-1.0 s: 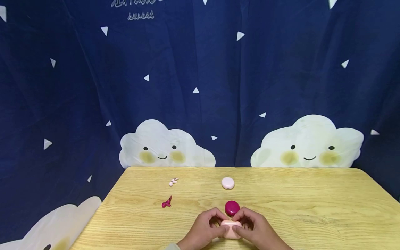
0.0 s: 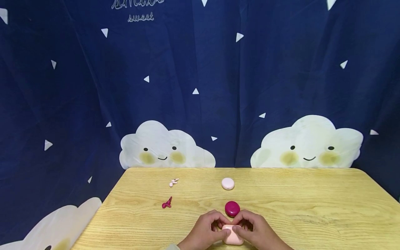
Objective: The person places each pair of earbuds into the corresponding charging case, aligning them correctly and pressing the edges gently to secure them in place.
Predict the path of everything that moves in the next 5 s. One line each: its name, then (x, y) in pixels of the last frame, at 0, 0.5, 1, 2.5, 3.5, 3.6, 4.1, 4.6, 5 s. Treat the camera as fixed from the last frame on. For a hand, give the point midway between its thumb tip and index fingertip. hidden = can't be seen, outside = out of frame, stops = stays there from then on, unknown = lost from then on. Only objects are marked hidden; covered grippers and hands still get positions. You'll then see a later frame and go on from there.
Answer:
magenta round earbud case: (233, 209) (233, 209) (233, 209) (233, 209) (225, 195) stops
left hand: (232, 228) (231, 227) (230, 224) (223, 208) (221, 193) (223, 192) stops
right hand: (236, 225) (235, 226) (236, 222) (244, 208) (231, 194) stops

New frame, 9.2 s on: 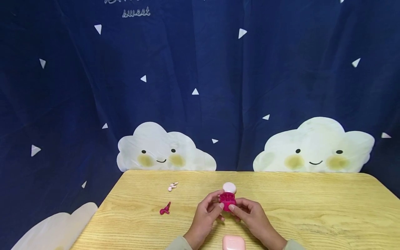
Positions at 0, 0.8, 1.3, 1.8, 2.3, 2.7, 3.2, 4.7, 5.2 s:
magenta earbud: (163, 211) (163, 211) (163, 211) (163, 211) (163, 211) (165, 209) (165, 209) (167, 204) (174, 190)
left hand: (225, 197) (224, 197) (210, 197) (179, 202) (166, 207) (164, 210) (164, 212) (167, 203) (174, 190)

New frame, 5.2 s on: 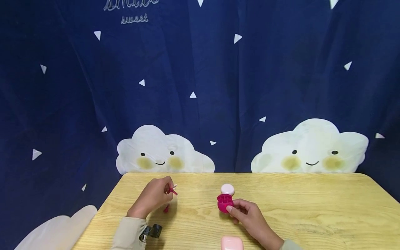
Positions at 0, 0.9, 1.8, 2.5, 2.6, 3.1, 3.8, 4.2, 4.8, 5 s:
magenta earbud: (173, 191) (202, 185) (214, 194) (218, 198) (218, 199) stops
left hand: (172, 192) (201, 185) (215, 193) (220, 198) stops

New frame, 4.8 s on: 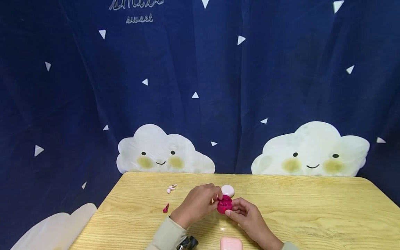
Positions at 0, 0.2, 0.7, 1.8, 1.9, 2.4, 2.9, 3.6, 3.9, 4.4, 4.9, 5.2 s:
left hand: (221, 201) (221, 200) (221, 200) (219, 205) (219, 205) (211, 201) (194, 197) (175, 197) (171, 199) (168, 205) stops

